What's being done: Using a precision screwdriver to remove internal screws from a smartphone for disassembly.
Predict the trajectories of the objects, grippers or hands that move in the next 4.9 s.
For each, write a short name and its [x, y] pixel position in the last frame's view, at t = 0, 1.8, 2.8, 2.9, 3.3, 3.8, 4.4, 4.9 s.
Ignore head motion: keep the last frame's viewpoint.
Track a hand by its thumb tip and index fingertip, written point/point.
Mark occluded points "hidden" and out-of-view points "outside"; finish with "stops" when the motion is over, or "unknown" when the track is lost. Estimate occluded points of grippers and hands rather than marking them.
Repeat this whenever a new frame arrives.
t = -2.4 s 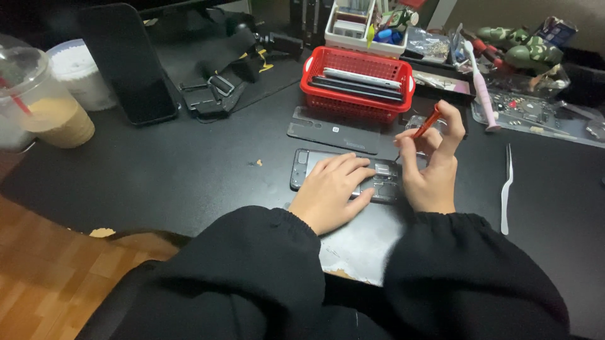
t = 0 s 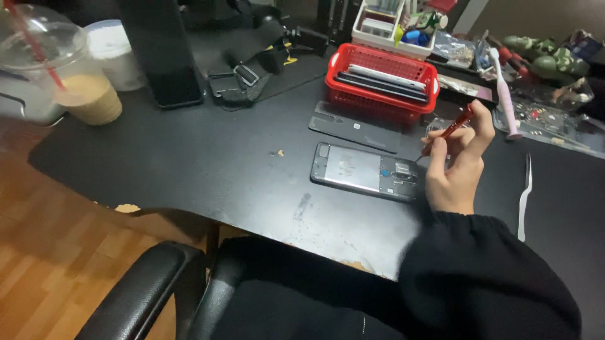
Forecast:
red precision screwdriver: [448, 131] [448, 134] [487, 136] [489, 138] [446, 144] [445, 147] [478, 145] [511, 131]
small silver and white cylindrical magnet: hidden [10, 189] [413, 150] [415, 142] [413, 136] [416, 137] [377, 127] [404, 132]
right hand: [441, 136]/[478, 104] [437, 139]/[471, 113] [480, 135]/[534, 122] [480, 138]/[534, 120] [423, 141]/[420, 140] [420, 139]/[422, 145] [469, 134]/[469, 147] [507, 131]/[504, 124]

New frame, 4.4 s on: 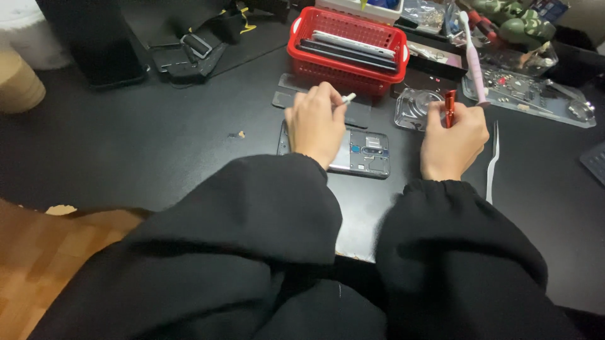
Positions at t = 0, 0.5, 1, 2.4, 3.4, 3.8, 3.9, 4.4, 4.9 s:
red precision screwdriver: [450, 115] [483, 98] [439, 114] [425, 109] [375, 97] [376, 94] [371, 94] [376, 98] [380, 93]
small silver and white cylindrical magnet: [345, 100] [374, 104] [384, 120] [384, 129] stops
left hand: [341, 108]/[339, 106] [373, 109]/[367, 110] [372, 124]/[358, 120] [376, 166]/[345, 121] [373, 168]/[340, 134] [373, 168]/[340, 134] [372, 166]/[340, 135] [369, 167]/[342, 132] [348, 153]/[340, 131]
right hand: [441, 104]/[440, 118] [479, 99]/[476, 91] [449, 101]/[479, 92] [431, 98]/[458, 93] [361, 98]/[395, 62] [367, 101]/[391, 60] [368, 104]/[386, 60] [360, 109]/[402, 65] [370, 108]/[407, 56]

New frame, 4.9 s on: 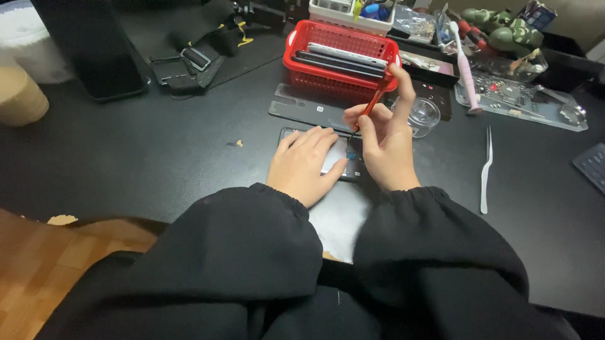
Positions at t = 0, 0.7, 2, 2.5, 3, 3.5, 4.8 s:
red precision screwdriver: [373, 101] [372, 107] [369, 108] [371, 113] stops
left hand: [345, 159]/[336, 138] [336, 154]/[336, 138] [323, 158]/[331, 147] stops
right hand: [364, 115]/[398, 66] [358, 118]/[396, 77] [364, 116]/[392, 74] [362, 116]/[395, 82] stops

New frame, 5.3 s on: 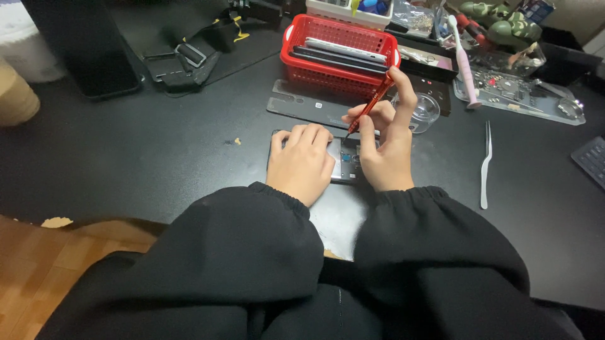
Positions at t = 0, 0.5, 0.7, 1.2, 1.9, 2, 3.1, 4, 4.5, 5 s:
right hand: [363, 116]/[396, 70] [359, 115]/[398, 74] [362, 117]/[397, 71] [354, 119]/[389, 75] [353, 119]/[388, 77] [353, 119]/[388, 75] [360, 117]/[398, 72] [362, 116]/[392, 71] [350, 119]/[395, 77] [354, 117]/[394, 75]

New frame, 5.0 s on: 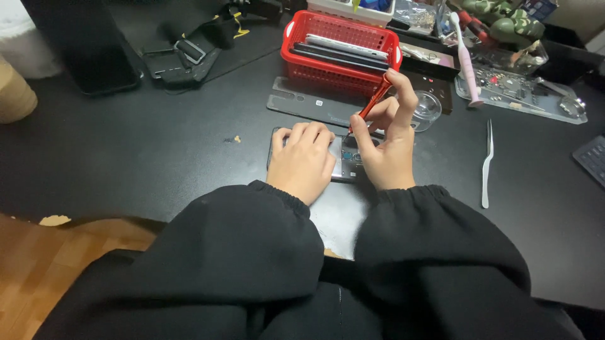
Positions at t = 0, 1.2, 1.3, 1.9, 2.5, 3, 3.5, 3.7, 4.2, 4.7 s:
red precision screwdriver: [371, 105] [377, 105] [380, 104] [390, 101] [377, 104] [403, 102] [378, 137] [381, 137] [485, 115] [464, 106]
left hand: [325, 152]/[332, 141] [329, 150]/[333, 138] [329, 150]/[333, 139] [348, 150]/[336, 134] [336, 146]/[333, 143] [341, 132]/[336, 134] [342, 138]/[348, 130] [343, 140]/[350, 133] [347, 148]/[335, 151] [365, 179]/[345, 144]
right hand: [355, 115]/[396, 73] [366, 108]/[405, 71] [367, 108]/[409, 70] [373, 104]/[422, 69] [362, 110]/[406, 72] [371, 107]/[365, 100] [348, 127]/[341, 137] [344, 136]/[344, 143] [450, 102]/[452, 107] [444, 95]/[451, 113]

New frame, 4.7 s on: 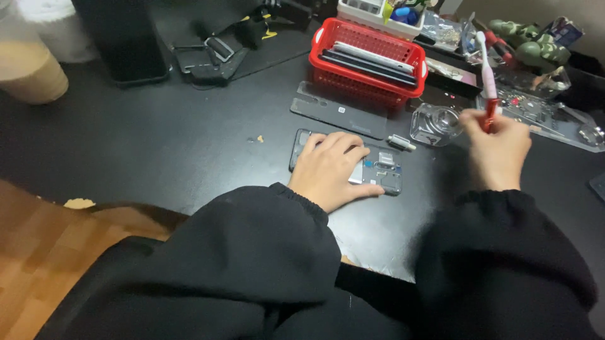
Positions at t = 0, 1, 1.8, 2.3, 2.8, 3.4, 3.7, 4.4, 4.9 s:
red precision screwdriver: [488, 125] [420, 123] [401, 123] [398, 120] [391, 115] [391, 116] [391, 117] [390, 117] [397, 118]
opened smartphone with exposed internals: [346, 162] [343, 154] stops
left hand: [384, 189]/[366, 153] [377, 180]/[359, 141] [375, 180]/[358, 141] [375, 180]/[357, 142] [375, 181]/[357, 141] [374, 180]/[357, 143] stops
right hand: [468, 112]/[474, 130] [423, 112]/[456, 105] [401, 115]/[429, 103] [394, 108]/[421, 93] [379, 113]/[412, 83] [372, 120]/[412, 89] [382, 120]/[424, 86] [376, 122]/[419, 87] [388, 123]/[428, 83]

